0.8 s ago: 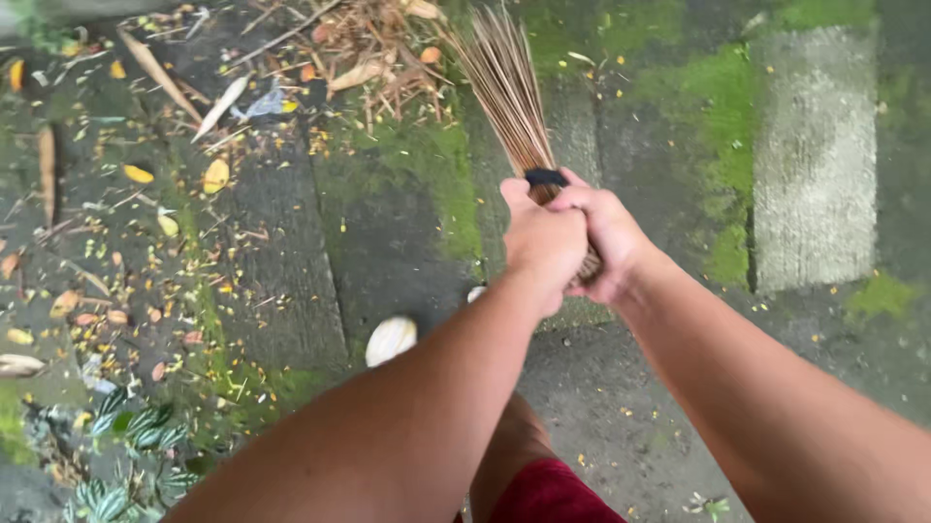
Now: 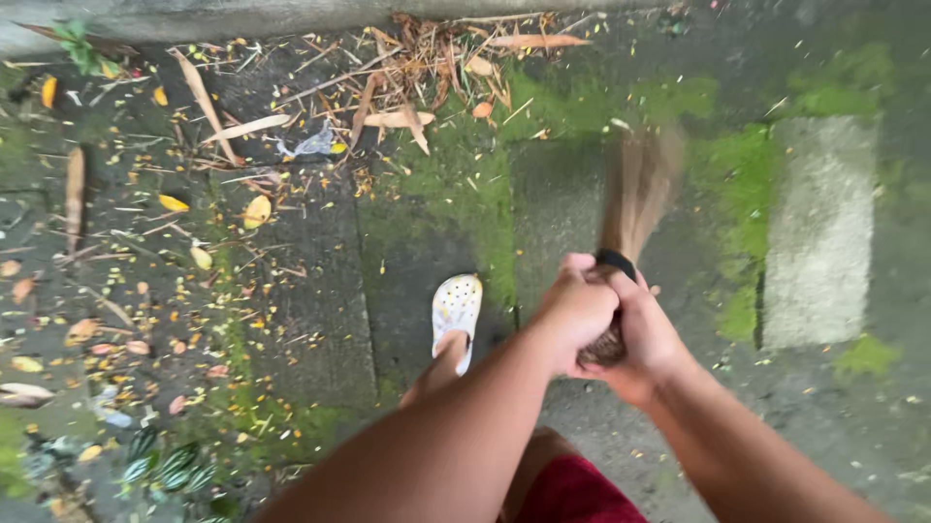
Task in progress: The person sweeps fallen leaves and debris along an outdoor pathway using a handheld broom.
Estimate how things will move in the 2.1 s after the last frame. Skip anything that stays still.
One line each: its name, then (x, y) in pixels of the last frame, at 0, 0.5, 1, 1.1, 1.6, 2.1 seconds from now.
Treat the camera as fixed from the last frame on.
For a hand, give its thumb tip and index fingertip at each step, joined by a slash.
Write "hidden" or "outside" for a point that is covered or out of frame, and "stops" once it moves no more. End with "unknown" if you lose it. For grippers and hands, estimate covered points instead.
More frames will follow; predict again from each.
stick broom with black band: (626, 232) (356, 166) (625, 165) (548, 160) (786, 87) (567, 91)
pile of dry leaves and twigs: (433, 73) (433, 73) (433, 73) (432, 78) (514, 13) (485, 3)
left hand: (601, 279)/(585, 256) (458, 201)/(402, 204) (631, 190)/(596, 199) (576, 205)/(545, 200) (780, 148)/(746, 141) (625, 154)/(564, 162)
right hand: (594, 277)/(589, 266) (440, 221)/(413, 189) (619, 185)/(593, 207) (558, 192)/(540, 217) (779, 126)/(756, 125) (628, 133)/(593, 119)

